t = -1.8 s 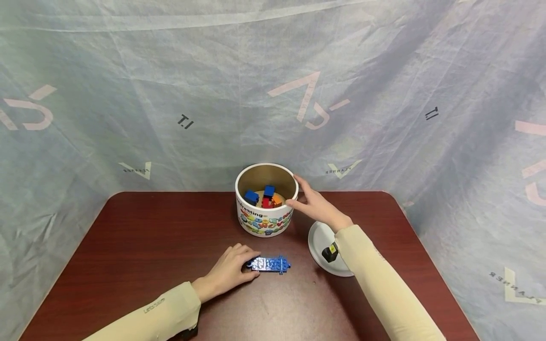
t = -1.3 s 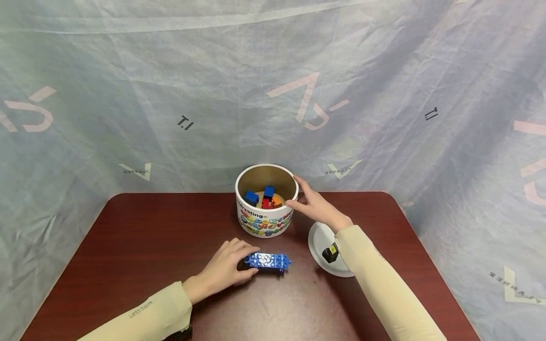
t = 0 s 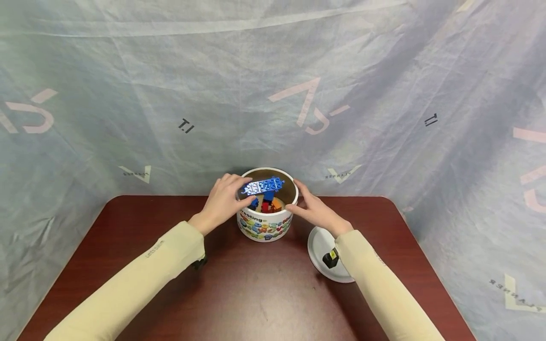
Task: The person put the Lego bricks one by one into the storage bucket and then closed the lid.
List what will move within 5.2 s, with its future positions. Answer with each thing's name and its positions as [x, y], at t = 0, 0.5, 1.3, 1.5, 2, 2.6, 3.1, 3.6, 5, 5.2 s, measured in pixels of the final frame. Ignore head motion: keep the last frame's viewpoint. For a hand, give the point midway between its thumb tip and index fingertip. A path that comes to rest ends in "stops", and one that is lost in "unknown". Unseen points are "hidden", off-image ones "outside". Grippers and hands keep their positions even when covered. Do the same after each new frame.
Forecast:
long blue Lego car base: [263, 187] [263, 187] [262, 209] stops
round white bucket lid: [331, 255] [331, 255] [331, 255] [331, 255] [331, 255] [331, 255] [331, 255] [338, 250] [342, 237] hidden
left hand: [253, 189] [256, 189] [255, 195] [259, 203] [293, 243] [304, 252] [307, 247] [309, 246] [314, 237] unknown
right hand: [291, 193] [291, 193] [291, 193] [292, 192] [311, 216] [358, 239] [365, 246] [365, 246] [375, 227] unknown

